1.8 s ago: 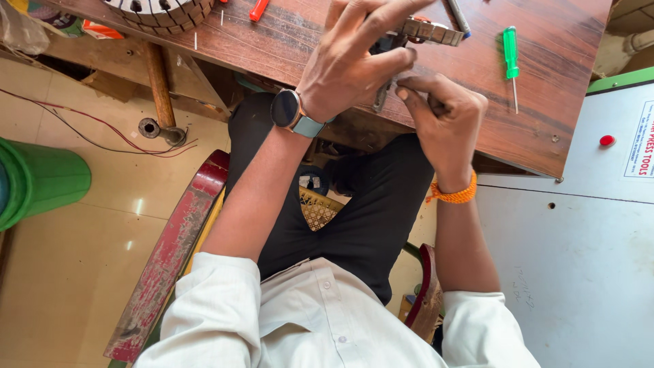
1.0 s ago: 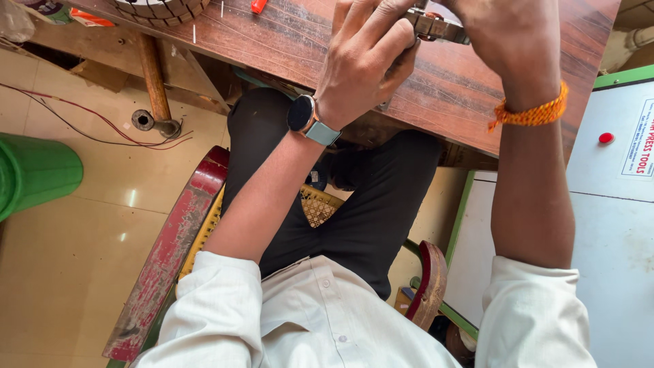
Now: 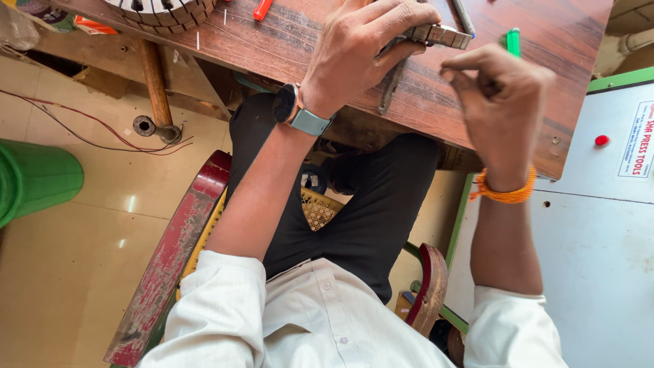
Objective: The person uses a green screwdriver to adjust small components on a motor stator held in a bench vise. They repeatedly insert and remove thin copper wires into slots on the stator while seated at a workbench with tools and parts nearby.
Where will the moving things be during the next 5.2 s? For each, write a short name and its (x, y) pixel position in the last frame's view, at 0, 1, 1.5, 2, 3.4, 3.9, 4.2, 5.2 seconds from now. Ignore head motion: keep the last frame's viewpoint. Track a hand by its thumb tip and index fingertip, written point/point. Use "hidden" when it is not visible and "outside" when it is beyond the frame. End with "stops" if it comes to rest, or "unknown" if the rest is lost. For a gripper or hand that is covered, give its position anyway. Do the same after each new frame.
round slotted metal stator: (433, 35) (430, 31) (432, 33) (445, 38) (414, 36) (425, 41) (420, 34) (425, 37)
thin copper wire: (440, 66) hidden hidden hidden (386, 86) (393, 110) (448, 35) hidden
left hand: (419, 46)/(432, 11) (408, 42)/(398, 46) (410, 43)/(399, 45) (424, 55)/(451, 13) (391, 51)/(416, 15) (392, 69)/(394, 69) (401, 52)/(391, 58) (408, 57)/(403, 61)
right hand: (449, 68)/(450, 66) (455, 7)/(476, 26) outside unknown

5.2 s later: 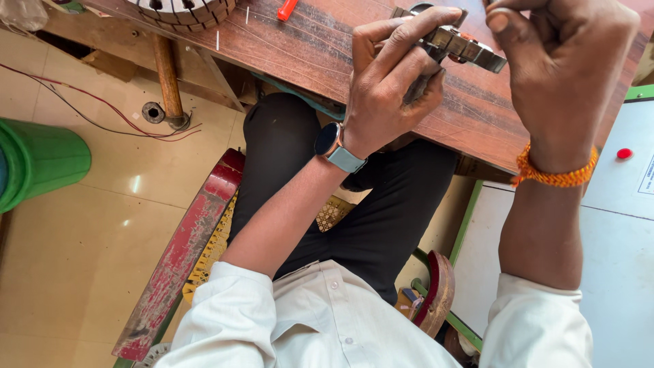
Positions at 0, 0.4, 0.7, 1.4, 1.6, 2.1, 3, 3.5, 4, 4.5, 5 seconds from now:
round slotted metal stator: (460, 46) (463, 46) (479, 57) (462, 53) (468, 53) (451, 45) (465, 48) (467, 50) (465, 49) (463, 48) (461, 40)
thin copper wire: hidden hidden hidden hidden hidden hidden hidden (522, 40) (472, 73) (430, 100) (481, 17)
left hand: (439, 65)/(433, 69) (448, 62)/(444, 57) (452, 68)/(482, 29) (441, 67)/(464, 33) (438, 62)/(470, 39) (433, 69)/(419, 64) (432, 59)/(437, 57) (443, 66)/(478, 18) (448, 64)/(493, 6) (427, 74)/(434, 67) (428, 54)/(421, 52)
right hand: (505, 15)/(510, 30) outside/(519, 5) (529, 15)/(545, 26) (469, 81)/(473, 85) (439, 89)/(444, 91) (459, 106)/(463, 108) outside (534, 37)/(536, 39) (489, 84)/(488, 86) (439, 105)/(441, 99) (498, 14)/(504, 17)

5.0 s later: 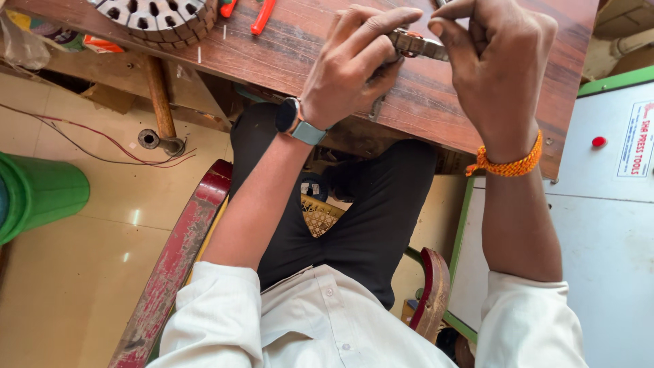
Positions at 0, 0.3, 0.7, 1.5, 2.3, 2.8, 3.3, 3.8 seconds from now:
round slotted metal stator: (417, 44) (420, 45) (434, 49) (420, 48) (422, 46) (423, 47) (435, 51) (424, 52)
thin copper wire: (427, 20) (424, 36) (419, 58) (411, 90) hidden hidden hidden (457, 69)
left hand: (391, 59)/(383, 57) (398, 59)/(392, 55) (415, 75)/(426, 37) (409, 61)/(424, 29) (391, 66)/(391, 60) (405, 62)/(405, 55) (411, 72)/(427, 43) (407, 65)/(433, 28)
right hand: (441, 16)/(446, 18) outside/(449, 1) outside (419, 92)/(422, 92) (442, 77)/(450, 85) (446, 2)/(456, 11) outside (459, 64)/(469, 69)

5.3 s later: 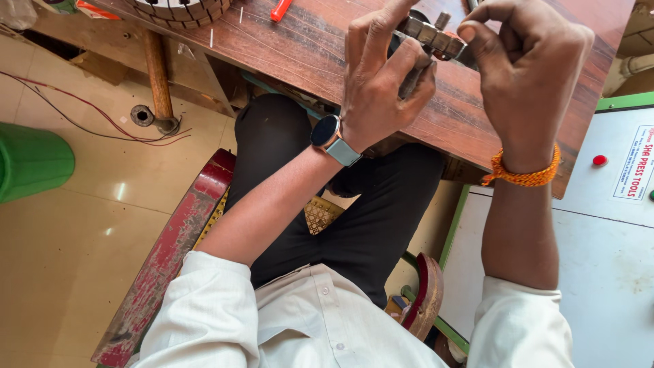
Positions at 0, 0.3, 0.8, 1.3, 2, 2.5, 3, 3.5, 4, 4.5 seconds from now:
round slotted metal stator: (434, 40) (443, 45) (461, 57) (446, 51) (450, 51) (448, 49) (447, 46) stops
thin copper wire: (457, 29) (461, 37) (467, 49) (473, 62) (492, 24) (481, 63) (443, 72) (412, 91) (416, 111) hidden
left hand: (429, 67)/(418, 62) (430, 66)/(420, 66) (433, 78)/(468, 34) (434, 65)/(452, 35) (431, 66)/(462, 28) (436, 60)/(456, 32) (440, 59)/(457, 31) (416, 61)/(443, 50) (414, 75)/(426, 68) (421, 59)/(407, 59)
right hand: (468, 17)/(475, 18) outside/(482, 18) (476, 12)/(476, 16) (483, 56)/(491, 59) (501, 13)/(507, 22) (488, 56)/(497, 61) (450, 74)/(456, 77) (414, 95)/(420, 90) (424, 116)/(424, 111) (466, 81)/(472, 81)

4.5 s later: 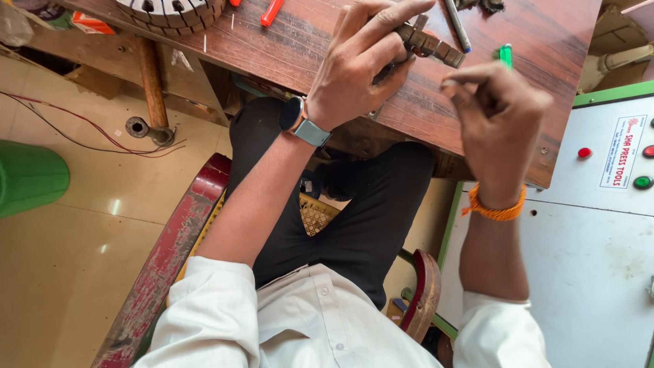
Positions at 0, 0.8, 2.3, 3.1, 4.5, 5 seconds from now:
thin copper wire: hidden hidden (442, 63) hidden (463, 43) (411, 77)
left hand: (404, 60)/(391, 61) (415, 55)/(416, 45) (417, 57)/(426, 29) (403, 76)/(399, 69) (420, 66)/(437, 7) (413, 55)/(436, 22)
right hand: (447, 78)/(452, 78) outside (445, 67)/(452, 72) (421, 99)/(424, 97) (473, 36)/(480, 42) (418, 78)/(423, 79)

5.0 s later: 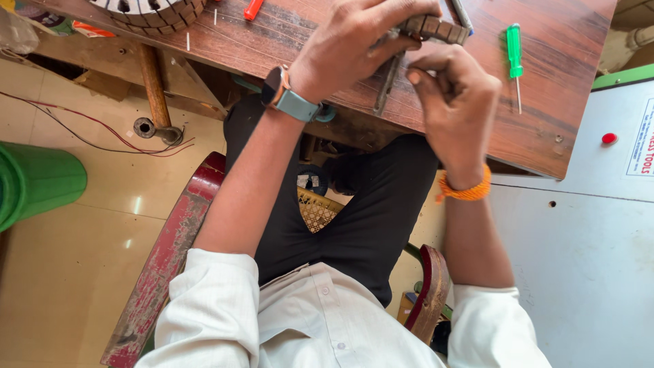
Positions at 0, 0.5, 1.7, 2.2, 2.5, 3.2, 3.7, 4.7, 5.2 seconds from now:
round slotted metal stator: (431, 28) (422, 28) (418, 22) (426, 24) (427, 27) (437, 33) (422, 26) (442, 33) (428, 30)
thin copper wire: (408, 66) (393, 69) hidden hidden hidden hidden hidden hidden (457, 49)
left hand: (409, 42)/(431, 5) (388, 37)/(414, 10) (414, 47)/(400, 44) (411, 36)/(400, 26) (410, 42)/outside (396, 48)/(426, 25) (390, 43)/(381, 40) (416, 57)/(426, 27) (416, 47)/(425, 8)
right hand: (416, 67)/(420, 68) (393, 73)/(399, 76) outside/(467, 5) outside outside (409, 61)/(415, 69) (433, 71)/(438, 76) outside (466, 48)/(475, 52)

